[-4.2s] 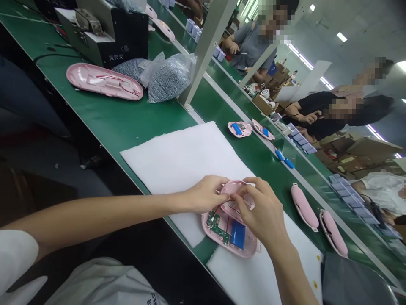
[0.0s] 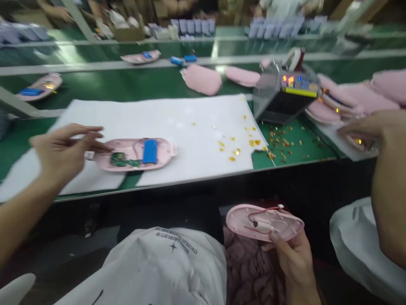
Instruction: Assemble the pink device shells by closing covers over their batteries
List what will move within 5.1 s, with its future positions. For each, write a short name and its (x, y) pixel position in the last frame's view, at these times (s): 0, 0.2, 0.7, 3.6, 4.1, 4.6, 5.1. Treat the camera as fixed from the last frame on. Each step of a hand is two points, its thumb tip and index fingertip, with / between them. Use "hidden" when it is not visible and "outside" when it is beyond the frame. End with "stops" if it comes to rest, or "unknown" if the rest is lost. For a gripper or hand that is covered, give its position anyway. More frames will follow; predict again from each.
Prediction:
pink shell cover: (265, 223) (210, 160) (158, 128) hidden hidden (142, 133) (144, 137)
pink shell base with battery: (134, 154) (139, 162) (142, 156) stops
left hand: (99, 131)/(99, 130) (78, 144)/(88, 146) (85, 129)/(80, 112) unknown
right hand: (272, 231)/(283, 208) (201, 165)/(218, 147) (125, 135)/(154, 118) unknown

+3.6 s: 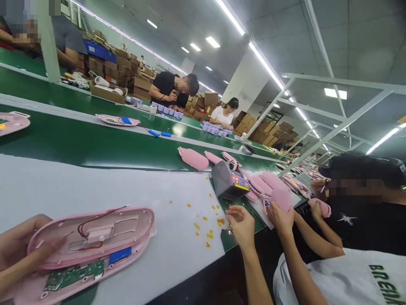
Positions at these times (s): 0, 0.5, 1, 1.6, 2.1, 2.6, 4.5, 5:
pink shell cover: hidden hidden (111, 229) (107, 232) (107, 230) (113, 224) (173, 160) (173, 160)

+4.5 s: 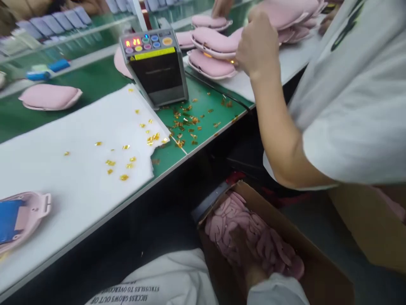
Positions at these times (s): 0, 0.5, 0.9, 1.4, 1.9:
pink shell cover: hidden hidden (188, 207) outside outside

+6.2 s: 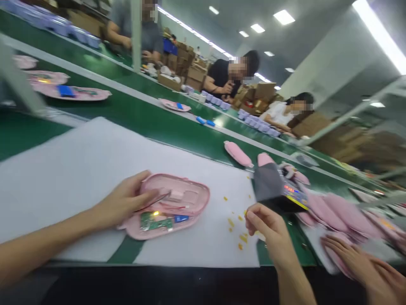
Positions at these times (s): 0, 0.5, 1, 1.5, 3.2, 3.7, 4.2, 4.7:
pink shell cover: (174, 194) (182, 193) (188, 193) (184, 195) (229, 155) stops
pink shell cover: hidden hidden hidden hidden hidden hidden outside (190, 193)
pink shell base with battery: (73, 92) (73, 92) (73, 92) (73, 92) hidden hidden (174, 210) (165, 219)
left hand: (167, 192)/(158, 193) (157, 196)/(154, 195) (153, 199)/(149, 198) (155, 193)/(152, 198) unknown
right hand: (248, 212)/(248, 223) (166, 189)/(169, 196) (164, 190)/(177, 192) (163, 187)/(167, 181) unknown

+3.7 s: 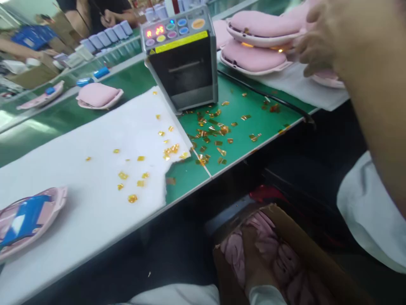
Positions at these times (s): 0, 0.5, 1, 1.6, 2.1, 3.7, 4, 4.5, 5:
pink shell cover: hidden (252, 214) (80, 166) (84, 157) (87, 166) (84, 190) (93, 185) (98, 182) (89, 185)
pink shell base with battery: hidden (7, 236) outside stops

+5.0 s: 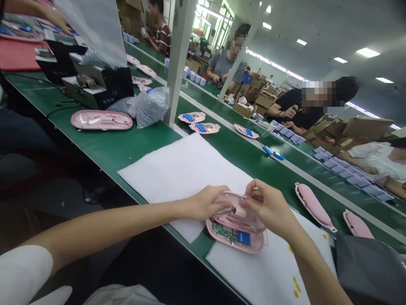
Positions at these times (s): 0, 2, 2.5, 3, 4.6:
pink shell cover: (240, 212) (289, 187) stops
pink shell cover: hidden hidden hidden outside (245, 214)
pink shell base with battery: (204, 128) hidden (236, 230) (245, 237) (227, 244)

